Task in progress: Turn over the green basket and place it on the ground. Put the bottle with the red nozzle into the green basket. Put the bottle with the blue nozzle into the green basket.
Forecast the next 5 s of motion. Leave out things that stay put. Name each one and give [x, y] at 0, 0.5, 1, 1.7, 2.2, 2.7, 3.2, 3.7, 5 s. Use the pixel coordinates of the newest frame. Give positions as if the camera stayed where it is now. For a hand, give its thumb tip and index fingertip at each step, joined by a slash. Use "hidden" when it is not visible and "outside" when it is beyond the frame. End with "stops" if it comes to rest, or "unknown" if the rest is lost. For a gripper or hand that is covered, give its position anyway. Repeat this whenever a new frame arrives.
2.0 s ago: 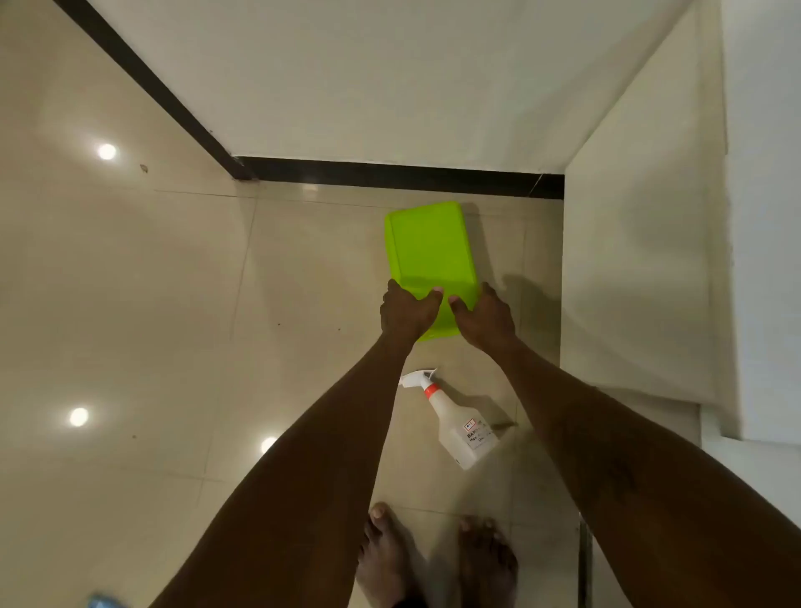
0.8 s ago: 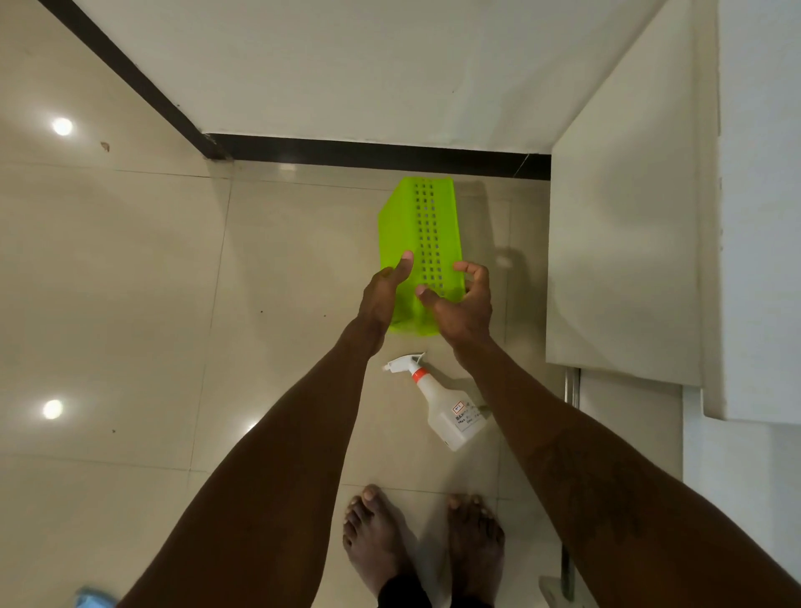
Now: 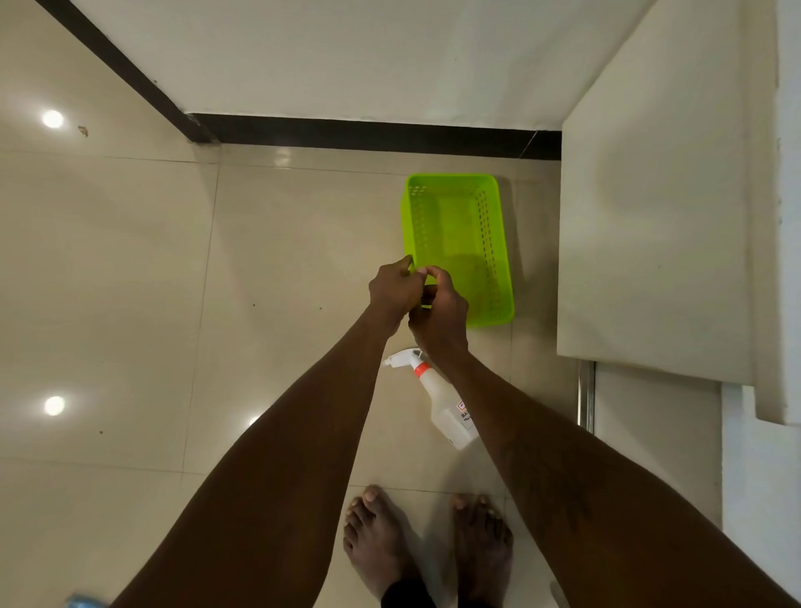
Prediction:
spray bottle with red and white nozzle: [447, 405] [447, 405] [444, 406] [444, 362] [482, 302] [477, 287] [474, 294] [468, 287] [468, 287]
left hand: [426, 269]/[409, 259] [414, 280]/[401, 264] [428, 348]/[417, 360] [447, 311]/[445, 315] [487, 275]/[493, 264] [485, 265]/[495, 260] [482, 274]/[479, 275] [450, 316]/[415, 298] outside
right hand: [414, 307]/[425, 273] [421, 307]/[427, 278] [417, 374]/[426, 366] [430, 338]/[460, 310] [475, 285]/[488, 273] [478, 276]/[483, 264] [473, 288]/[482, 280] [475, 323]/[497, 288] outside

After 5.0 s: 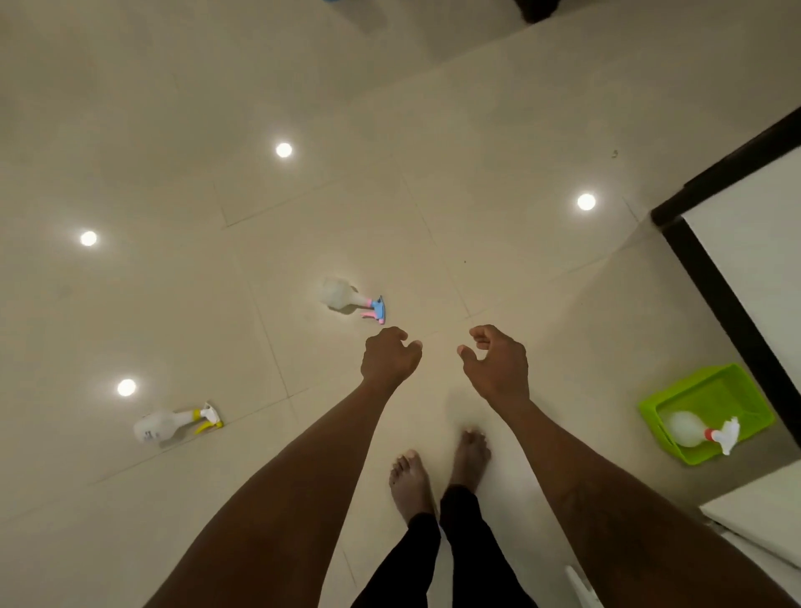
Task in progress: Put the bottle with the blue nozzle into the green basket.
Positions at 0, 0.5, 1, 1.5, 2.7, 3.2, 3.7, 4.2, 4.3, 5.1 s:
spray bottle with blue and pink nozzle: [347, 297] [347, 297] [347, 297] [353, 298] [457, 298] [625, 354] [745, 382] outside outside [783, 401]
left hand: [418, 340]/[405, 336] [355, 302]/[340, 295] [361, 298]/[352, 281] [337, 302]/[344, 292] [459, 313]/[459, 295] [630, 367]/[621, 352] [773, 387]/[758, 384] outside outside [797, 407]/outside
right hand: [462, 348]/[471, 336] [381, 301]/[389, 288] [367, 295]/[379, 287] [376, 305]/[383, 298] [500, 300]/[508, 294] [678, 362]/[685, 355] [794, 388]/outside outside outside outside

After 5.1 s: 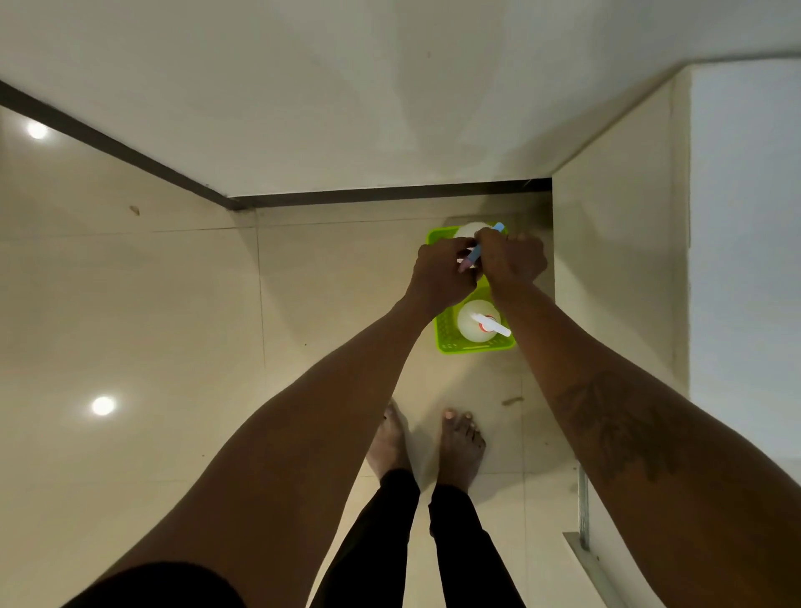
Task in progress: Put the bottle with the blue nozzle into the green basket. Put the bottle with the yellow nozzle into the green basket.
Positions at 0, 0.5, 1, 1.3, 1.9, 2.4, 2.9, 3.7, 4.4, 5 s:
spray bottle with blue and pink nozzle: [473, 244] [451, 249] stops
left hand: [474, 270]/[476, 249] [446, 261]/[456, 261] [435, 262]/[438, 253] [430, 269]/[419, 241] [388, 339]/[370, 306] [262, 540]/[244, 498] outside outside outside outside
right hand: [480, 232]/[483, 248] [460, 236]/[460, 250] [458, 261]/[457, 260] [459, 271]/[457, 267] [405, 327]/[422, 310] [265, 533]/[278, 495] outside outside outside outside

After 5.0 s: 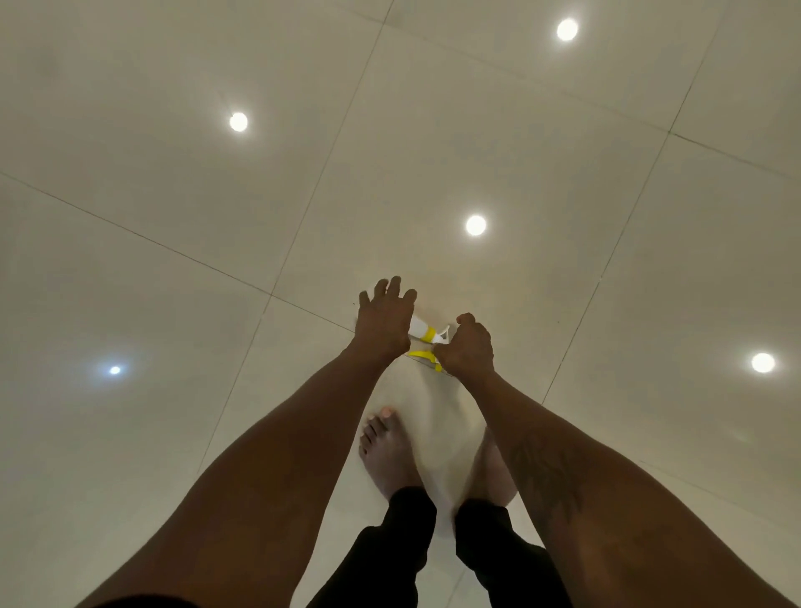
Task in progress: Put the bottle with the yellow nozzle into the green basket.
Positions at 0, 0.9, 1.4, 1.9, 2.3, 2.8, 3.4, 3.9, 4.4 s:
spray bottle with yellow and white nozzle: [405, 323] [395, 304] [472, 287] [694, 367] outside outside outside outside outside
left hand: [396, 340]/[405, 298] [373, 327]/[389, 276] [483, 364]/[485, 244] [786, 517]/[758, 333] outside outside outside outside outside
right hand: [438, 350]/[458, 327] [443, 329]/[461, 311] [617, 308]/[628, 315] outside outside outside outside outside outside

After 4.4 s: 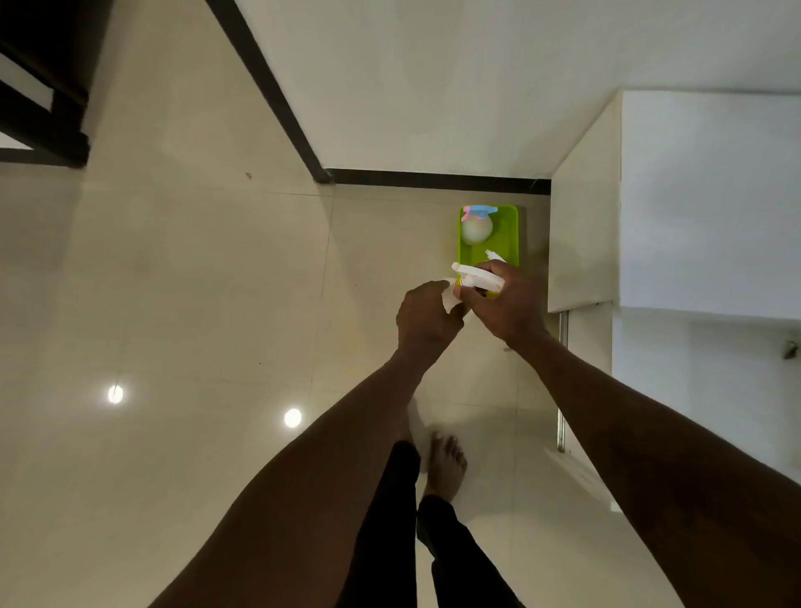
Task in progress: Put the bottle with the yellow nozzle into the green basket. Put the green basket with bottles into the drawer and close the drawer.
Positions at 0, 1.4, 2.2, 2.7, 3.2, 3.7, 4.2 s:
green plastic basket: [488, 244] [488, 244] [488, 244] [488, 244] [485, 255] [486, 253] [491, 227]
spray bottle with red and white nozzle: [496, 259] [495, 274] [490, 272] [489, 266] [485, 275] [487, 274] [493, 252]
spray bottle with blue and pink nozzle: [477, 226] [477, 226] [477, 226] [477, 226] [477, 226] [479, 217] [486, 174]
spray bottle with yellow and white nozzle: [456, 293] [509, 226] [497, 238] [498, 238] [497, 246] [502, 240] [516, 208]
left hand: [465, 301]/[447, 284] [489, 261]/[492, 259] [483, 268]/[486, 267] [492, 252]/[484, 256] [467, 256]/[460, 260] [457, 260]/[457, 259] [455, 233]/[459, 225]
right hand: [460, 283]/[475, 272] [510, 220]/[521, 214] [508, 225]/[515, 233] [525, 225]/[512, 239] [512, 267]/[512, 266] [523, 266]/[518, 261] [547, 246]/[538, 234]

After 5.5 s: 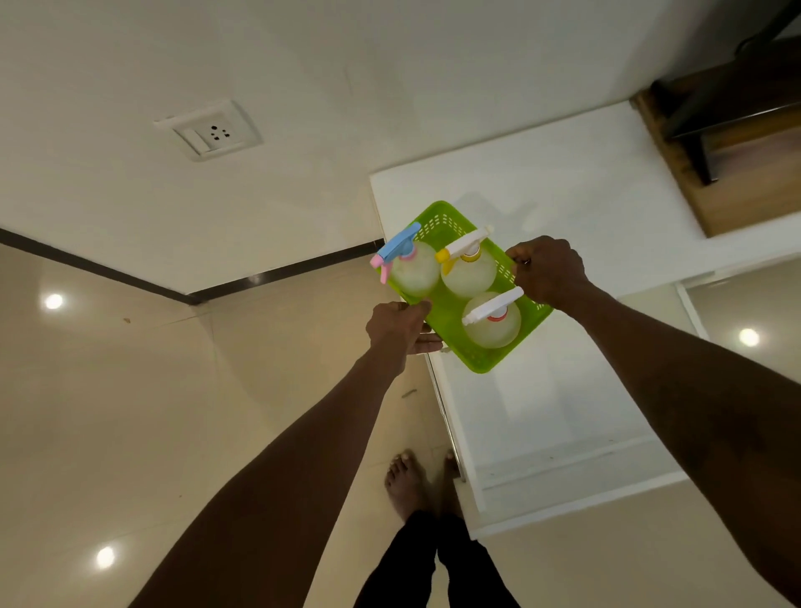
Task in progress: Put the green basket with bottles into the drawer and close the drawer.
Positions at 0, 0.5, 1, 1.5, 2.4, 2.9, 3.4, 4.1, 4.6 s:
green plastic basket: [463, 287] [520, 325] [592, 373] [583, 392] [530, 410] [522, 420] stops
spray bottle with red and white nozzle: [492, 320] [563, 347] [641, 382] [624, 386] [562, 408] [551, 420] [549, 421] [553, 427] [553, 427]
spray bottle with blue and pink nozzle: [413, 266] [469, 317] [543, 379] [544, 420] [500, 432] [494, 442] [489, 442] stops
spray bottle with yellow and white nozzle: [468, 268] [522, 304] [589, 350] [570, 375] [521, 396] [512, 407] [510, 408] [514, 413] [514, 413]
left hand: [434, 304]/[423, 315] [501, 370]/[500, 369] [587, 422]/[579, 415] [593, 433]/[571, 422] [548, 432]/[539, 429] [564, 433]/[540, 442] [549, 446]/[531, 442] [544, 453]/[530, 447] [601, 494]/[575, 485]
right hand: [520, 269]/[505, 266] [577, 290]/[558, 281] [632, 324]/[614, 317] [606, 346]/[596, 329] [580, 389]/[581, 393] [567, 398]/[565, 399] [564, 400]/[560, 398] [581, 406]/[576, 387] [613, 478]/[607, 460]

